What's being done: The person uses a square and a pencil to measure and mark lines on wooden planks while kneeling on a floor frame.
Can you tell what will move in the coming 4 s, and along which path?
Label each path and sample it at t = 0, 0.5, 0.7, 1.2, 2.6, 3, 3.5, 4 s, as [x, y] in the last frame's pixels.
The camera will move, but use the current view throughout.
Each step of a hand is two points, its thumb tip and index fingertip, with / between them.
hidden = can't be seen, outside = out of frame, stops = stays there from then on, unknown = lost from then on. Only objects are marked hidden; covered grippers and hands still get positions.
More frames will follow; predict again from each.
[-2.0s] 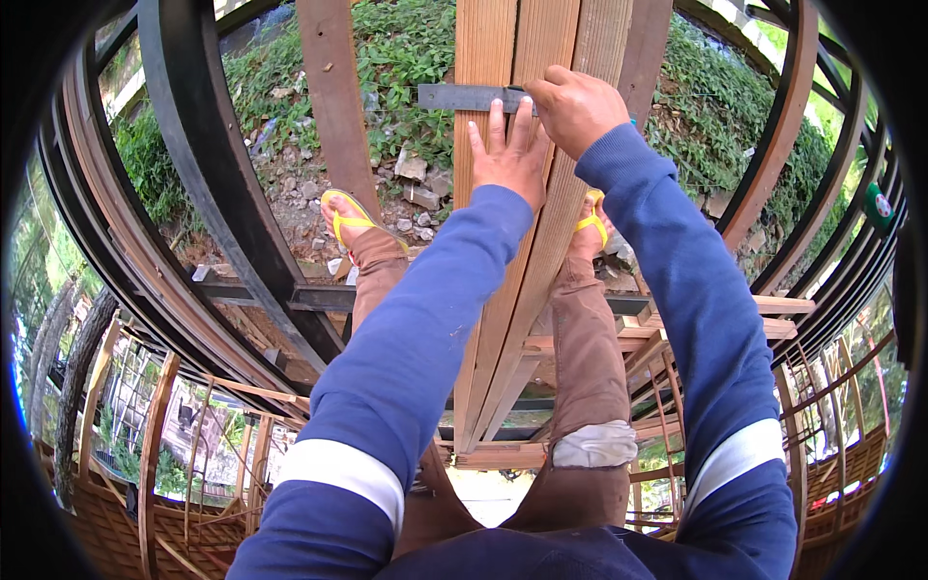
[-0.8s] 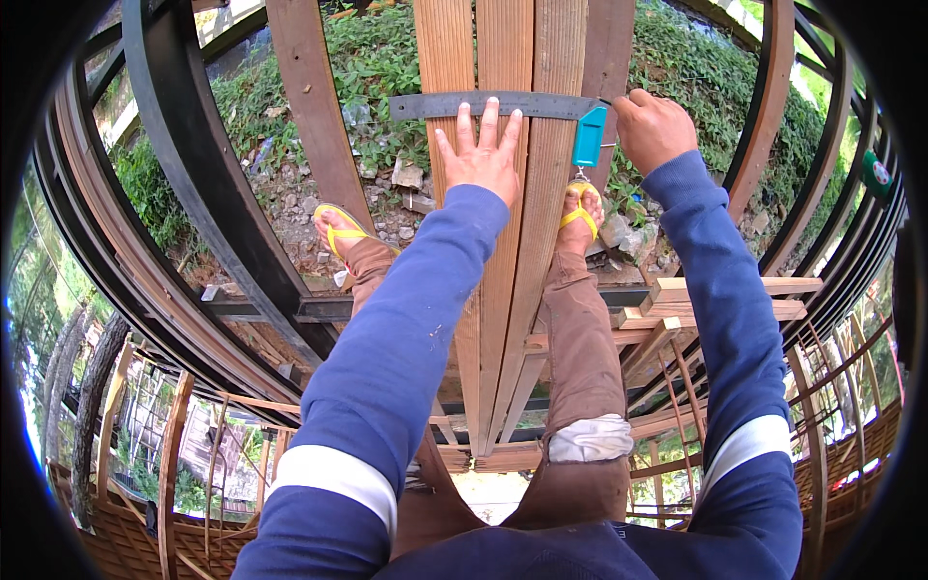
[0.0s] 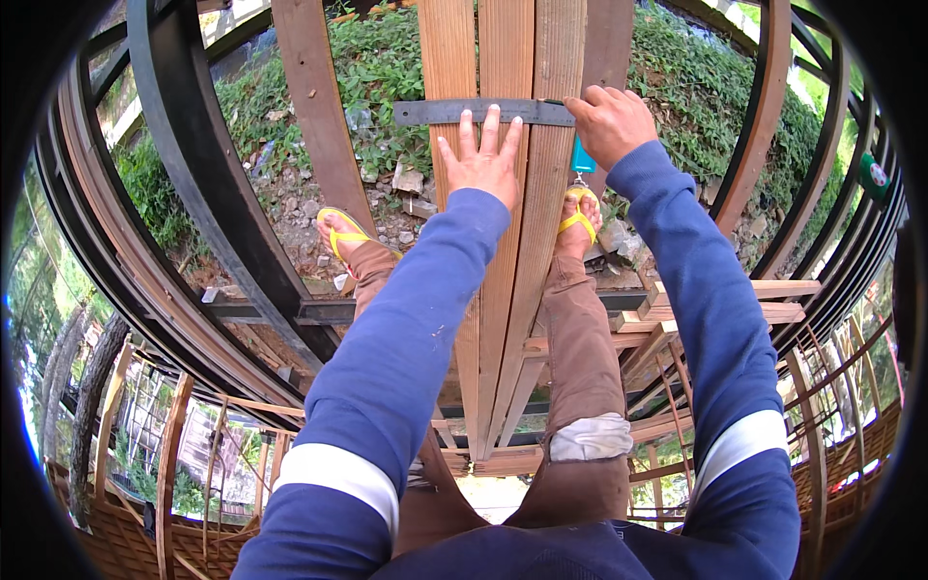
try square with teal handle: [519, 113] [534, 115] [526, 113] [584, 249] [574, 501] [347, 547] [304, 449] [367, 500]
left hand: [506, 168]/[519, 118] [502, 173]/[517, 120] [495, 179]/[507, 126] [367, 358]/[361, 333] [121, 378]/[124, 355] [91, 290]/[101, 275] [76, 256]/[93, 236] unknown
right hand: [586, 115]/[582, 110] [608, 126]/[608, 120] [578, 133]/[584, 127] [633, 287]/[638, 280] [541, 508]/[583, 498] [351, 561]/[406, 552] [284, 454]/[307, 446] [348, 503]/[369, 500]

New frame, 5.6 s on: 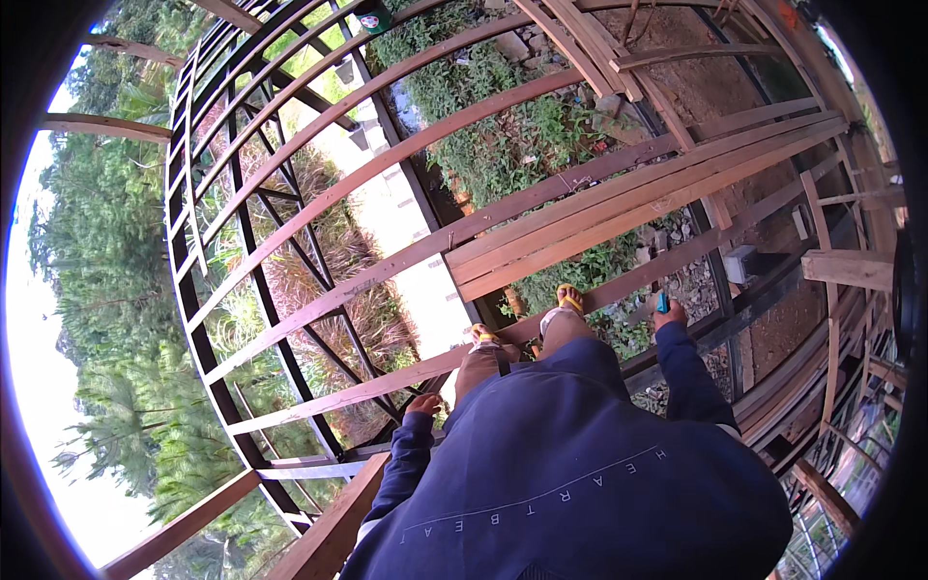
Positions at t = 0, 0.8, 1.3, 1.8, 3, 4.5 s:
try square with teal handle: [655, 304] [620, 357] [620, 339] [598, 283] [552, 267] [563, 268]
grooved wooden plank: [660, 207] [660, 207] [660, 207] [660, 207] [607, 226] [600, 237]
left hand: [425, 398]/[427, 395] [441, 314]/[440, 308] [453, 310]/[452, 307] [528, 282]/[537, 261] [533, 270]/[543, 257] [553, 271]/[556, 264]
right hand: [651, 312]/[659, 304] [623, 364]/[630, 362] [622, 350]/[626, 351] [600, 292]/[602, 294] [555, 263]/[552, 265] [574, 278]/[575, 274]

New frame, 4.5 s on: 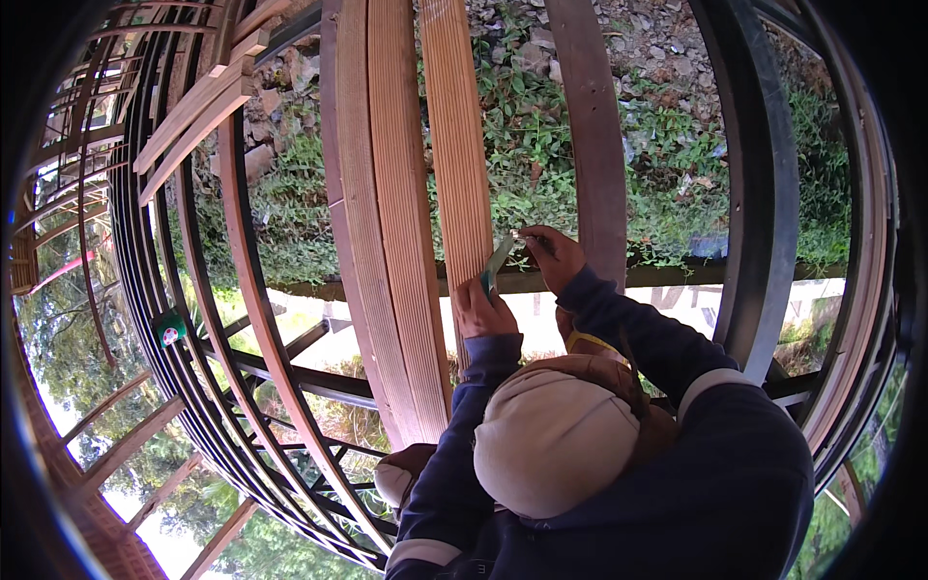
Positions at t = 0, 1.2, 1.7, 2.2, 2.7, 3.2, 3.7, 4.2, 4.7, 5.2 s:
try square with teal handle: [494, 264] [494, 267] [493, 268] [494, 265] [494, 265] [492, 267] [365, 360] [424, 287] [435, 271] [434, 269]
dark pencil: [534, 238] [522, 241] [521, 242] [519, 242] [520, 235] [512, 240] [543, 210] [511, 235] [526, 225] [513, 237]
left hand: [490, 292]/[478, 280] [492, 297]/[480, 277] [493, 296]/[480, 276] [492, 292]/[480, 277] [492, 292]/[481, 275] [493, 291]/[482, 273] [350, 418]/[339, 403] [416, 315]/[406, 299] [432, 295]/[421, 279] [432, 291]/[420, 277]
right hand: [530, 243]/[525, 234] [525, 239]/[522, 241] [524, 238]/[522, 242] [523, 237]/[522, 240] [526, 226]/[523, 232] [522, 227]/[517, 232] [554, 198]/[546, 201] [511, 234]/[507, 232] [521, 227]/[513, 217] [501, 244]/[511, 236]

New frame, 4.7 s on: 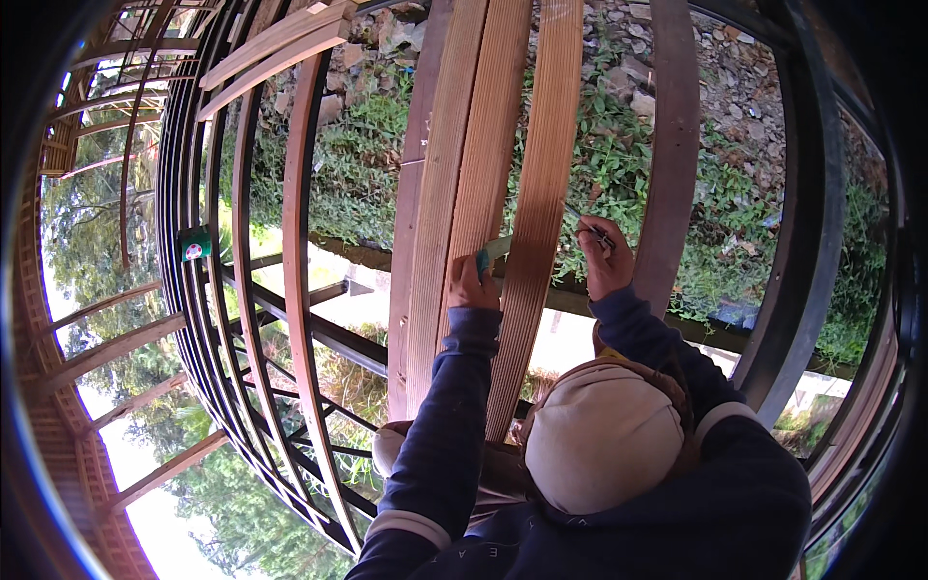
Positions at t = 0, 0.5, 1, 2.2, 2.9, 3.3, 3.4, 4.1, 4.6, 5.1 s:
try square with teal handle: [493, 254] [493, 251] [495, 251] [494, 249] [494, 249] [494, 248] [493, 249] [490, 252] [488, 282] [315, 346]
dark pencil: [594, 232] [575, 242] hidden [534, 236] [523, 235] [518, 234] [517, 234] [508, 232] [525, 200] [429, 292]
grooved wooden plank: [490, 145] [490, 145] [490, 145] [490, 145] [490, 145] [490, 145] [490, 145] [490, 145] [490, 145] [484, 126]
left hand: [484, 275]/[477, 258] [485, 272]/[477, 255] [486, 275]/[478, 257] [483, 271]/[476, 253] [483, 272]/[475, 254] [483, 273]/[476, 254] [482, 274]/[476, 255] [482, 273]/[476, 254] [472, 301]/[467, 289] [306, 411]/[302, 398]
right hand: [590, 233]/[583, 222] [563, 245]/[571, 241] [541, 286]/[550, 271] [543, 241]/[540, 234] [528, 240]/[528, 236] [520, 235]/[521, 233] [519, 234]/[520, 233] [515, 232]/[515, 228] [537, 235]/[525, 220] [467, 305]/[453, 293]

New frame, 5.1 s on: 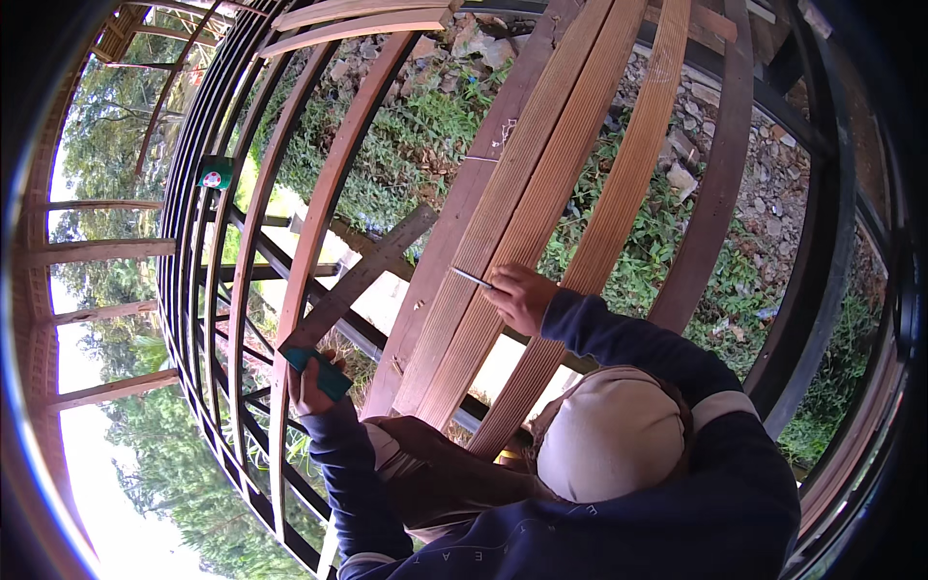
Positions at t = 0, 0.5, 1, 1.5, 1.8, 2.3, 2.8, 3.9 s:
try square with teal handle: [345, 294] [359, 309] [373, 280] [427, 240] [460, 239] [507, 244] stops
dark pencil: [473, 278] [452, 291] [475, 302] [592, 268] [578, 242] [560, 249] [546, 232] [528, 231]
grooved wooden plank: [568, 148] [573, 139] [607, 144] [597, 161] stops
left hand: [313, 359]/[311, 344] [332, 361]/[332, 348] [342, 323]/[342, 312] [381, 252]/[382, 248] [430, 248]/[429, 247] [493, 252]/[485, 239] stops
right hand: [505, 301]/[496, 287] [479, 316]/[477, 302] [504, 326]/[507, 320] [597, 309]/[593, 296] [591, 281]/[583, 261] [572, 264]/[572, 256] [556, 241]/[558, 236] [536, 238]/[538, 239]

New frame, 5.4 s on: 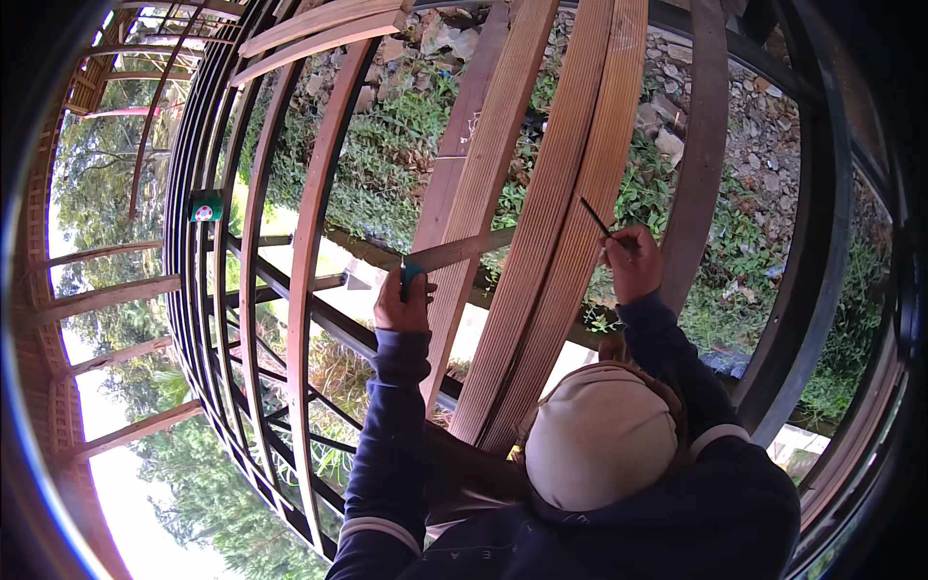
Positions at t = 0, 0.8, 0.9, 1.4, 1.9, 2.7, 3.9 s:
try square with teal handle: [444, 255] [453, 297] [444, 300] [396, 323] [493, 250] [514, 243] [513, 246]
dark pencil: [599, 220] [594, 249] [588, 251] [558, 270] [585, 221] [521, 174] [517, 186]
left hand: [418, 276]/[416, 274] [459, 303]/[449, 287] [449, 309]/[440, 291] [398, 339]/[387, 322] [493, 264]/[493, 257] [519, 263]/[516, 244] [518, 270]/[514, 247]
right hand: [618, 240]/[616, 237] [592, 284]/[590, 263] [586, 294]/[583, 267] [571, 308]/[559, 281] [588, 225]/[583, 214] [516, 174]/[522, 174] [508, 190]/[517, 190]

